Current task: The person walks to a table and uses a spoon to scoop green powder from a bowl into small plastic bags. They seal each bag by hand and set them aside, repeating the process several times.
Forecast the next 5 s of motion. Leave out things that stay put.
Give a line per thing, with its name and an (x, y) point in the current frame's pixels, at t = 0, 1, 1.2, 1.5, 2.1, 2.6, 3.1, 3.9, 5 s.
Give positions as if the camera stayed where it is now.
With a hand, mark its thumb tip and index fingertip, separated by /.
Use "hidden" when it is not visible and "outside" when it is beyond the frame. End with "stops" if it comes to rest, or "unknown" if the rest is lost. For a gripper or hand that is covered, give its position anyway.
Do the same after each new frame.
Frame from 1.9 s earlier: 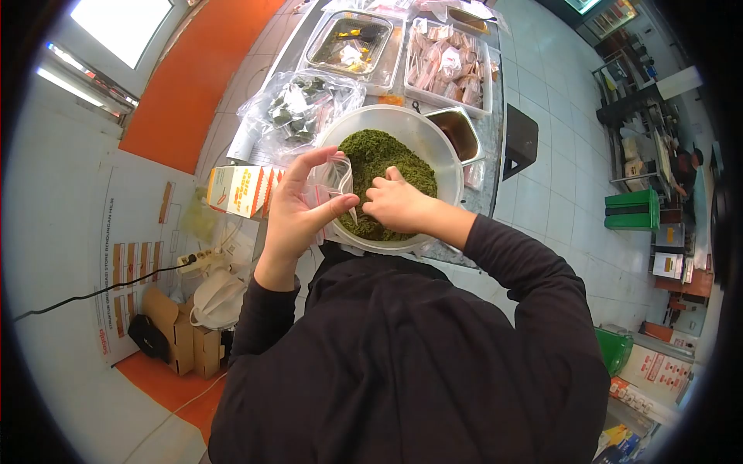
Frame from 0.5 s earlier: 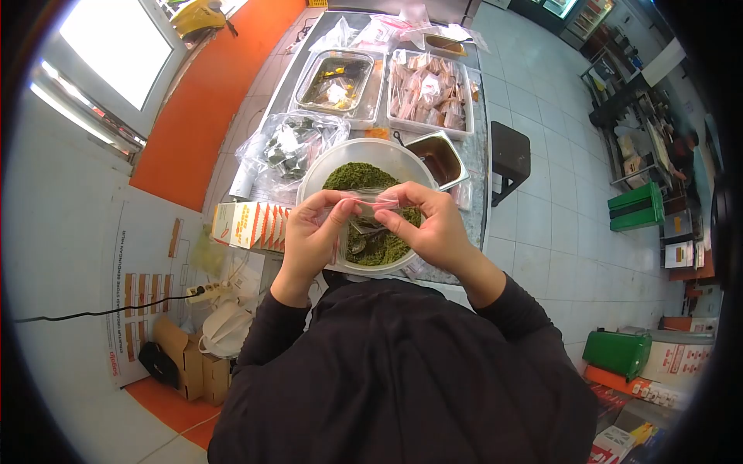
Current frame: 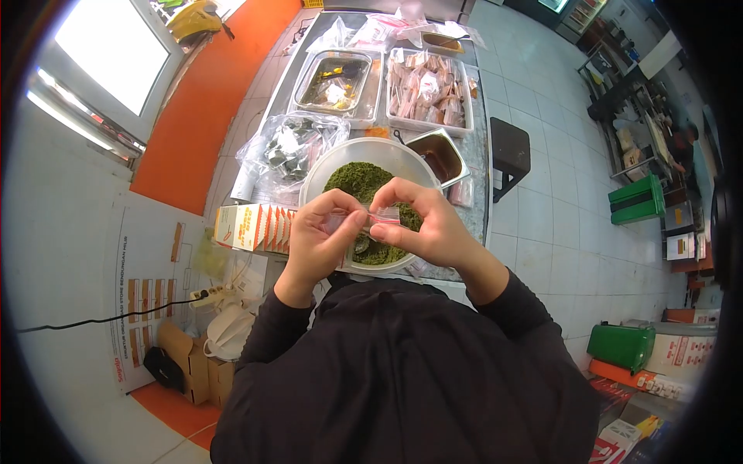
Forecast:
metal spoon: (363, 244) (363, 244) (363, 244) (363, 244) hidden hidden hidden (364, 246) (386, 204)
small clear zip bag: hidden hidden hidden (353, 199) (393, 194) (400, 224) (387, 228) (283, 207) (373, 223)
stack of empty zip bags: (333, 223) (338, 197) (338, 193) (345, 225) hidden hidden (362, 238) (270, 222) (321, 225)
left hand: (360, 213)/(360, 213) (288, 142)/(265, 130) (327, 159)/(324, 150) (353, 185)/(340, 166) (388, 202)/(395, 207) (406, 238)/(395, 243) (402, 235)/(390, 213) (310, 216)/(281, 178) (387, 242)/(373, 198)
right hand: (375, 231)/(381, 213) (385, 218)/(392, 219) (351, 224)/(364, 207) (370, 212)/(367, 204) (406, 218)/(405, 202) (413, 244)/(417, 241) (398, 225)/(398, 215) (364, 234)/(368, 231) (416, 192)/(397, 186)

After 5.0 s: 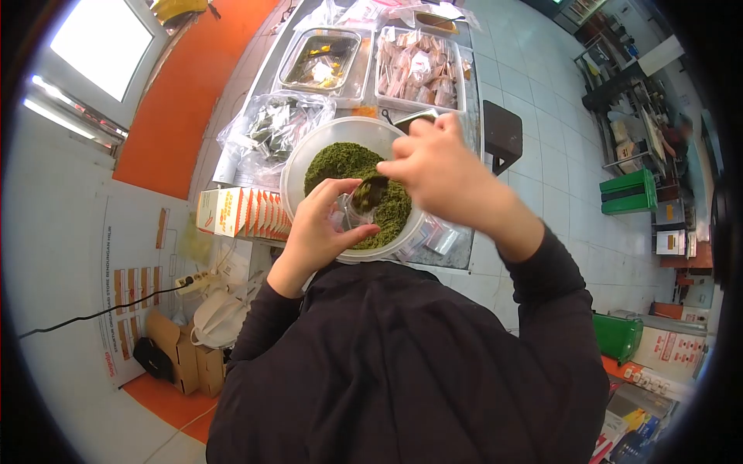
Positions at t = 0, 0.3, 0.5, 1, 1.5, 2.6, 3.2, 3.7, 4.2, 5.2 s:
metal spoon: (373, 187) (385, 157) (376, 180) (355, 231) (355, 231) (355, 231) (355, 231) hidden hidden hidden
small clear zip bag: (358, 209) (334, 194) (340, 199) (351, 200) (333, 180) hidden hidden hidden hidden hidden
small clear zip bag: hidden hidden hidden hidden hidden (374, 157) (382, 192) (392, 216) (392, 217) (344, 206)
stack of empty zip bags: (301, 212) (315, 212) (319, 216) hidden hidden (342, 205) hidden hidden hidden hidden
left hand: (372, 229)/(358, 181) (356, 214)/(332, 169) (362, 215)/(335, 167) (330, 192)/(335, 190) (306, 165)/(305, 168) (343, 176)/(345, 159) (380, 206)/(378, 211) (396, 220)/(399, 230) (397, 224)/(397, 232) (350, 225)/(349, 185)
right hand: (404, 176)/(383, 170) (421, 170)/(403, 149) (365, 216)/(360, 192) (365, 200)/(369, 199) (367, 194)/(370, 194) (392, 174)/(391, 171) (402, 228)/(404, 204) (395, 233)/(399, 222) (404, 232)/(399, 229) (345, 210)/(348, 188)

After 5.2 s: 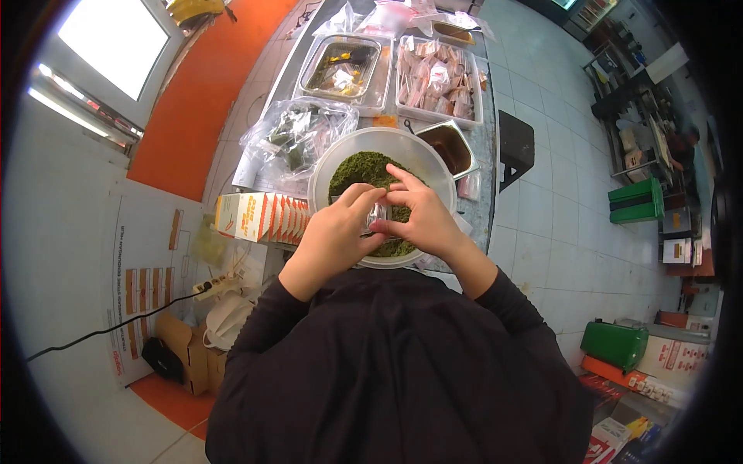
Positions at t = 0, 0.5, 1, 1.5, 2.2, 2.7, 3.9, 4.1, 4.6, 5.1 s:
metal spoon: hidden (363, 240) (378, 217) (380, 222) (386, 212) (409, 189) (411, 229) stops
small clear zip bag: (376, 216) (316, 192) (314, 197) (330, 203) (345, 207) (359, 211) (392, 204) (394, 210) (331, 155) hidden
stack of empty zip bags: hidden (292, 211) (293, 216) (308, 224) (323, 228) (339, 226) hidden hidden hidden (382, 217)
left hand: (382, 235)/(382, 196) (324, 211)/(311, 176) (319, 213)/(312, 176) (336, 220)/(328, 182) (353, 224)/(339, 186) (370, 224)/(353, 181) (373, 202)/(378, 195) (378, 205)/(382, 201) (309, 149)/(309, 141) (383, 181)/(381, 165)
right hand: (376, 220)/(378, 198) (379, 243)/(383, 239) (398, 206)/(398, 206) (401, 211)/(405, 212) (402, 208)/(402, 207) (438, 189)/(425, 186) (411, 209)/(410, 205) (411, 215)/(414, 212) (434, 209)/(438, 210) (388, 233)/(398, 215)

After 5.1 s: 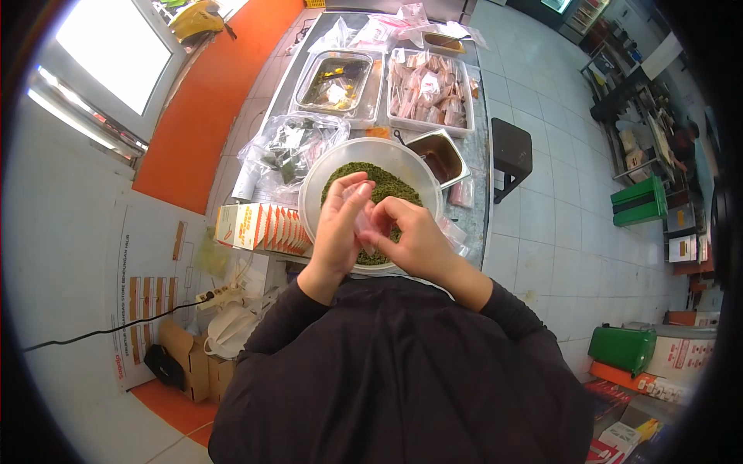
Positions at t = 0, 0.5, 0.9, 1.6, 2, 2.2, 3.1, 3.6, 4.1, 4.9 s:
metal spoon: (387, 231) (387, 231) hidden hidden hidden hidden (380, 230) (385, 211) (392, 186) (383, 218)
small clear zip bag: hidden (393, 188) (385, 228) (385, 236) (379, 234) (382, 224) (302, 198) (327, 204) (350, 217) (373, 224)
stack of empty zip bags: (362, 220) (351, 254) hidden hidden hidden hidden (294, 225) (311, 224) (324, 233) (344, 248)
left hand: (361, 186)/(361, 172) (363, 206)/(365, 203) (388, 221)/(387, 227) (389, 236)/(381, 242) (395, 242)/(384, 227) (393, 248)/(390, 200) (322, 212)/(301, 178) (343, 219)/(323, 187) (364, 231)/(344, 199) (369, 215)/(363, 198)
right hand: (366, 235)/(377, 218) (411, 203)/(413, 201) (394, 239)/(405, 225) (403, 236)/(409, 234) (394, 235)/(393, 226) (384, 235)/(386, 216) (391, 217)/(390, 215) (374, 226)/(371, 229) (412, 189)/(403, 183) (387, 216)/(384, 211)

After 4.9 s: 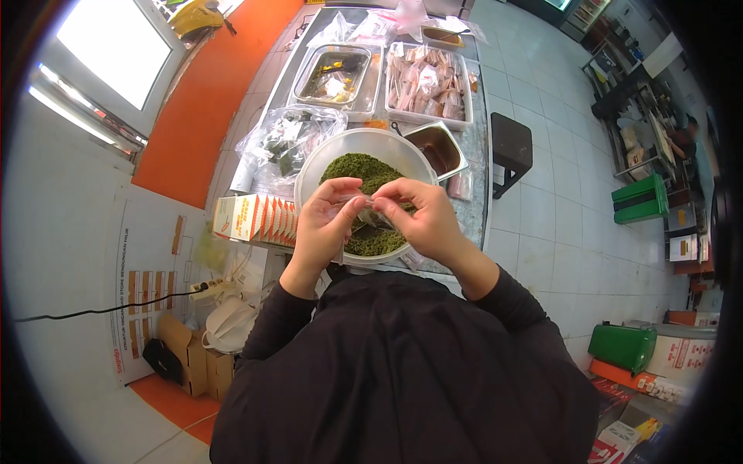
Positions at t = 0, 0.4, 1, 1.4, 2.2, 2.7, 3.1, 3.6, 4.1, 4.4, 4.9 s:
metal spoon: (379, 207) (373, 223) stops
small clear zip bag: (367, 211) (369, 212) (367, 219) (301, 131) hidden hidden hidden hidden hidden hidden hidden
small clear zip bag: hidden hidden hidden hidden (383, 189) (400, 207) (387, 213) (384, 204) (371, 198) (376, 208) (316, 187)
stack of empty zip bags: (338, 235) (333, 246) hidden hidden (366, 241) (370, 258) (366, 261) hidden hidden hidden hidden
left hand: (363, 202)/(358, 185) (357, 204)/(359, 204) (366, 209)/(364, 208) (289, 134)/(283, 128) (376, 191)/(377, 194) (395, 215)/(398, 210) (396, 217)/(389, 224) (386, 211)/(382, 225) (379, 211)/(367, 221) (392, 226)/(381, 191) (324, 198)/(309, 174)
right hand: (381, 203)/(378, 198) (384, 209)/(387, 207) (375, 211)/(379, 210) (391, 193)/(393, 193) (395, 197)/(391, 194) (409, 213)/(418, 207) (386, 240)/(398, 219) (392, 216)/(403, 218) (385, 212)/(382, 207) (376, 215)/(379, 189) (375, 199)/(374, 195)

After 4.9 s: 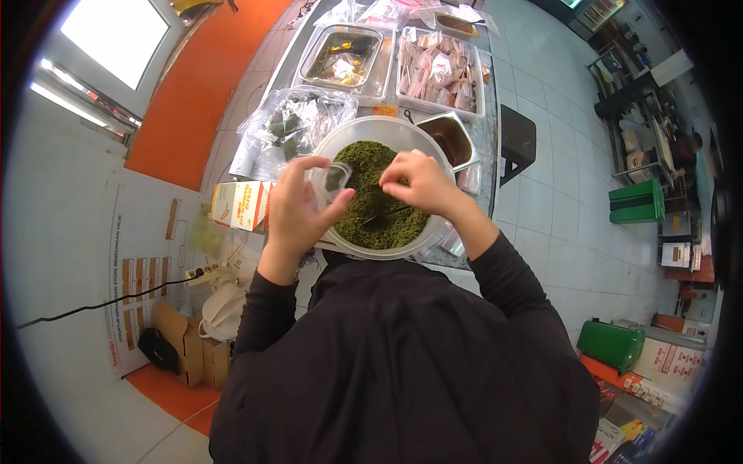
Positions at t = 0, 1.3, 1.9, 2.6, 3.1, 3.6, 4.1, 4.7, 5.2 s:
metal spoon: (384, 215) (400, 179) (394, 201) (387, 224) (387, 224) (387, 224) (387, 224) (387, 224) hidden
small clear zip bag: (333, 180) (350, 191) (377, 193) (396, 202) (389, 215) (313, 132) hidden hidden hidden
small clear zip bag: hidden hidden hidden hidden hidden hidden hidden (416, 191) (406, 225)
stack of empty zip bags: hidden hidden (353, 216) (352, 247) (355, 233) (358, 219) (360, 205) (370, 251) (386, 269)
left hand: (342, 192)/(326, 166) (365, 206)/(345, 162) (392, 214)/(363, 163) (375, 200)/(377, 199) (380, 203)/(377, 203) (299, 130)/(296, 126) (351, 151)/(361, 147) (398, 208)/(396, 203) (413, 223)/(407, 230)
right hand: (391, 193)/(390, 188) (427, 185)/(413, 181) (413, 204)/(410, 185) (412, 200)/(415, 204) (405, 216)/(409, 214) (423, 182)/(423, 180) (368, 219)/(377, 203) (442, 189)/(431, 193) (426, 227)/(436, 201)

